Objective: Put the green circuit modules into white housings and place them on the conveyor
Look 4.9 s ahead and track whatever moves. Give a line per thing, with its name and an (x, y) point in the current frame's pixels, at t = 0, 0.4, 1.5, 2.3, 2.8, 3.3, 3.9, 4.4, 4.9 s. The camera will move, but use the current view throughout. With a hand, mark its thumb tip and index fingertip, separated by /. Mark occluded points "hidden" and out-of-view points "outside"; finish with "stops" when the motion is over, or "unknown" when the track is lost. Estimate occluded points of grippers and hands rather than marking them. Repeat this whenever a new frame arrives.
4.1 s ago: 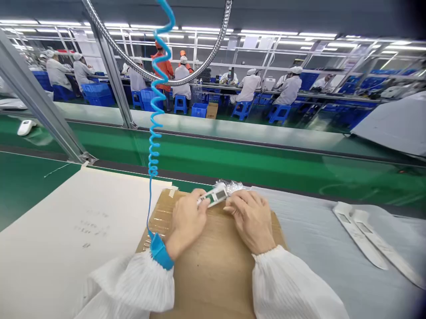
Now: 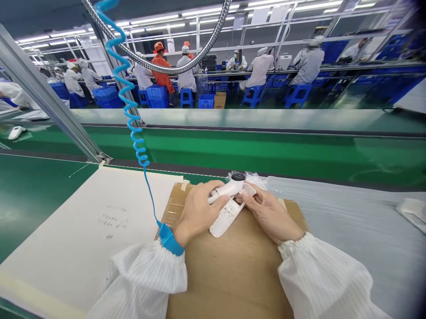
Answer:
white device body with green circuit module: (226, 190) (226, 189) (238, 192) (242, 194) (241, 196) (259, 212) (227, 183) (267, 193) (197, 162)
white housing cover with window: (228, 214) (231, 197) (239, 198) (244, 198) (239, 195) (260, 216) (228, 183) (269, 197) (197, 162)
left hand: (226, 194)/(226, 186) (225, 194)/(225, 188) (238, 196)/(229, 181) (237, 201)/(232, 199) (240, 192)/(236, 213) (255, 225)/(245, 212) (224, 189)/(223, 180) (232, 204)/(236, 188) (194, 166)/(191, 163)
right hand: (241, 189)/(233, 186) (237, 198)/(230, 184) (246, 182)/(232, 183) (263, 176)/(247, 181) (256, 183)/(243, 179) (268, 179)/(267, 194) (259, 177)/(246, 179) (263, 178)/(245, 179) (253, 180)/(244, 179)

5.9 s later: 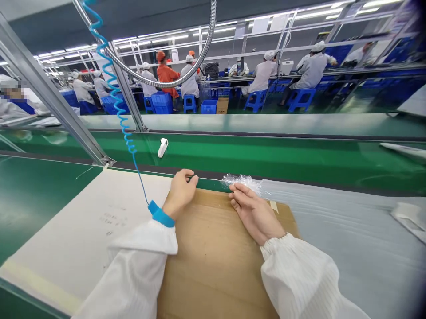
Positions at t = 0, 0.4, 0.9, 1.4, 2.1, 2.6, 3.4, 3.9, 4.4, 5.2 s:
left hand: (195, 177)/(194, 175) (224, 212)/(221, 202) outside outside (203, 188)/(206, 185) (201, 190)/(204, 187) (200, 189)/(202, 185) stops
right hand: (234, 191)/(236, 185) (229, 189)/(231, 184) (311, 227)/(313, 225) (331, 248)/(330, 243) (230, 194)/(235, 185) (230, 197)/(235, 188) (230, 199)/(234, 188) (230, 199)/(235, 188) (234, 198)/(237, 188) (231, 201)/(233, 189)

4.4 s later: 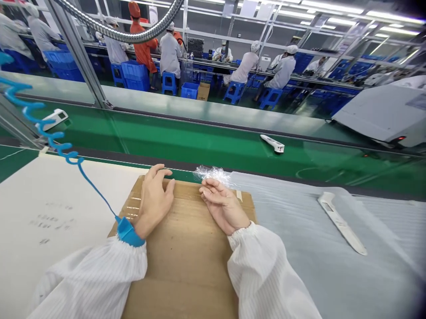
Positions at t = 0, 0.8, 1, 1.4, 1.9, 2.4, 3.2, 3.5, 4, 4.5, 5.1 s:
white device body with green circuit module: (273, 144) (273, 144) (273, 144) (273, 144) (273, 144) (197, 150) (173, 187) (161, 179) (166, 181) (173, 185) (176, 176)
white housing cover with window: (341, 223) (341, 223) (341, 223) (341, 223) (341, 223) (341, 223) (341, 223) (341, 223) (341, 221) (200, 199) (191, 194)
left hand: (171, 180)/(171, 174) (171, 182)/(173, 176) (171, 182)/(173, 176) (172, 181)/(174, 176) (173, 182)/(176, 177) (176, 180)/(177, 171) (188, 187)/(190, 191) (174, 177)/(177, 183) (184, 181)/(183, 186) (199, 189)/(191, 184) (185, 178)/(190, 173)
right hand: (204, 194)/(207, 183) (200, 197)/(204, 184) (200, 198)/(204, 185) (198, 199)/(203, 186) (246, 147)/(249, 146) (216, 141)/(219, 138) (203, 186)/(205, 192) (221, 178)/(221, 179) (328, 210)/(350, 216) (217, 177)/(225, 166) (209, 190)/(208, 174)

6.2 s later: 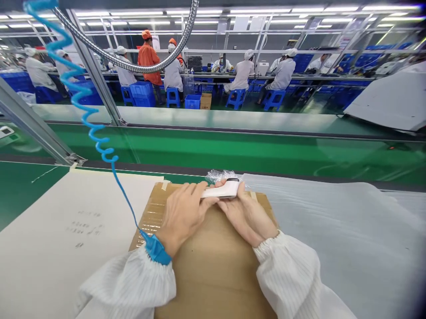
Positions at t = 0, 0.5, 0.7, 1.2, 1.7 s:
white device body with green circuit module: (221, 189) (206, 200) (217, 194) (214, 195) (214, 204)
white housing cover with window: (221, 195) (202, 202) (214, 196) (214, 191) (212, 195)
left hand: (219, 199)/(212, 187) (227, 201)/(222, 186) (223, 200)/(217, 184) (207, 181)/(208, 209) (218, 190)/(216, 212)
right hand: (235, 179)/(224, 181) (223, 189)/(214, 192) (234, 180)/(216, 184) (237, 183)/(220, 183) (228, 192)/(223, 184)

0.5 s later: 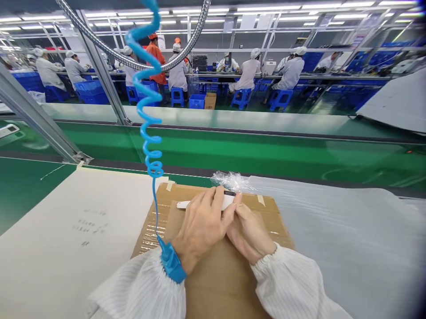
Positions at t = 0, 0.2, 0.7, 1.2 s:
white device body with green circuit module: (212, 202) (224, 196) (221, 198) (220, 207)
white housing cover with window: (212, 206) (224, 201) (225, 196) (222, 199)
left hand: (234, 204)/(228, 188) (229, 202)/(223, 185) (213, 183)/(214, 211) (225, 192)/(222, 215)
right hand: (230, 191)/(220, 194) (241, 182)/(222, 186) (245, 186)/(227, 185) (235, 194)/(229, 186)

